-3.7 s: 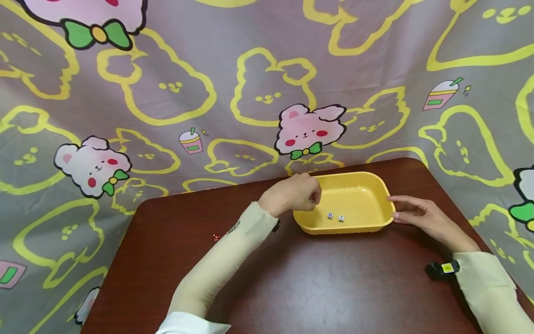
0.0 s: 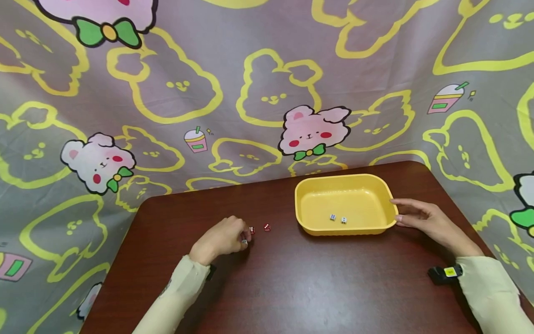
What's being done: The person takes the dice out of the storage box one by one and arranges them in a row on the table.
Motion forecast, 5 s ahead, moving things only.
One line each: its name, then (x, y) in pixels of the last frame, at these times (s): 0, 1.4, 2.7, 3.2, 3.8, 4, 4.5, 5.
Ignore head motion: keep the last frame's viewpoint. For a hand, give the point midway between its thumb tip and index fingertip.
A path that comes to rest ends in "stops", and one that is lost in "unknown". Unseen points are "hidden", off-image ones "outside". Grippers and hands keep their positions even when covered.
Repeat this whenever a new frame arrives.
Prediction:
left hand: (247, 244) (246, 248) (265, 232) (277, 225) (297, 213) (302, 210) (314, 206) (329, 203)

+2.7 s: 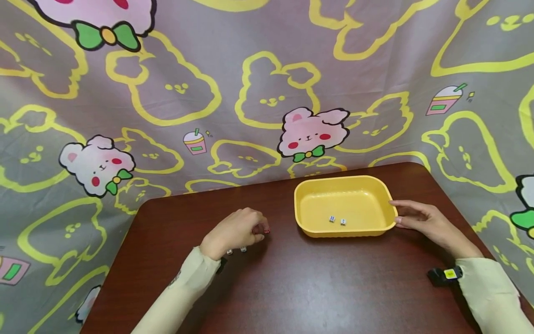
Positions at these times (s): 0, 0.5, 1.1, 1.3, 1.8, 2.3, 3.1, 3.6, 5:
left hand: (264, 234) (276, 226) (296, 215) (301, 212) (313, 208) (328, 205) (342, 201) (343, 205) (336, 216)

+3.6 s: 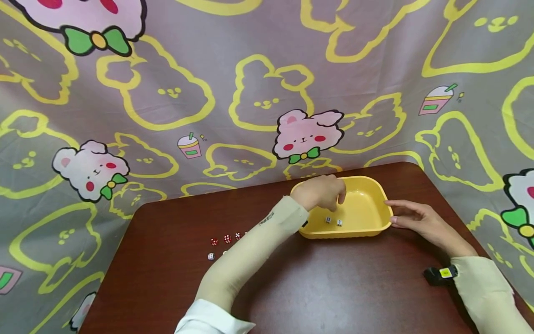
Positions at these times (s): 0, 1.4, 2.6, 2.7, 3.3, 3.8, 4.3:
left hand: (338, 206) (332, 217) (331, 218) (331, 217) (334, 215) (333, 207) unknown

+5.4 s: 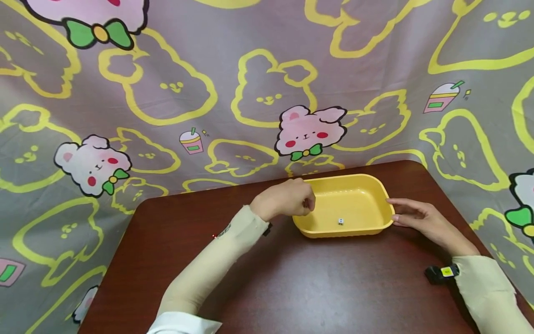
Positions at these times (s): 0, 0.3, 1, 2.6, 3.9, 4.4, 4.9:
small white die: (305, 203) (299, 204) (282, 206) (255, 231) (253, 243) hidden hidden
left hand: (309, 211) (303, 211) (287, 213) (260, 236) (256, 245) stops

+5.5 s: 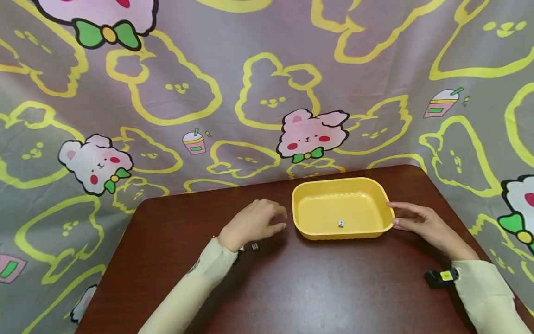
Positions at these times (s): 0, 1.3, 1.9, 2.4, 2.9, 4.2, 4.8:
left hand: (285, 223) (335, 210) (346, 212) (349, 211) (347, 216) stops

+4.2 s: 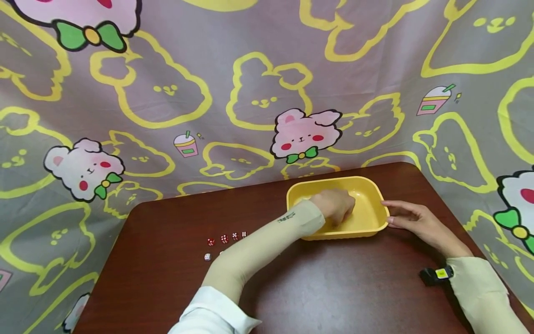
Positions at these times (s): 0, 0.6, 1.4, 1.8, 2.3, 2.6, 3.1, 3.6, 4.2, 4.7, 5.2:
small white die: hidden hidden hidden hidden hidden hidden (295, 204) (283, 209) (265, 223) (264, 238) (266, 244)
left hand: (338, 220) (340, 218) (339, 213) (336, 209) (317, 209) (312, 211) (298, 211) (286, 215) (268, 227) (264, 239) (267, 245)

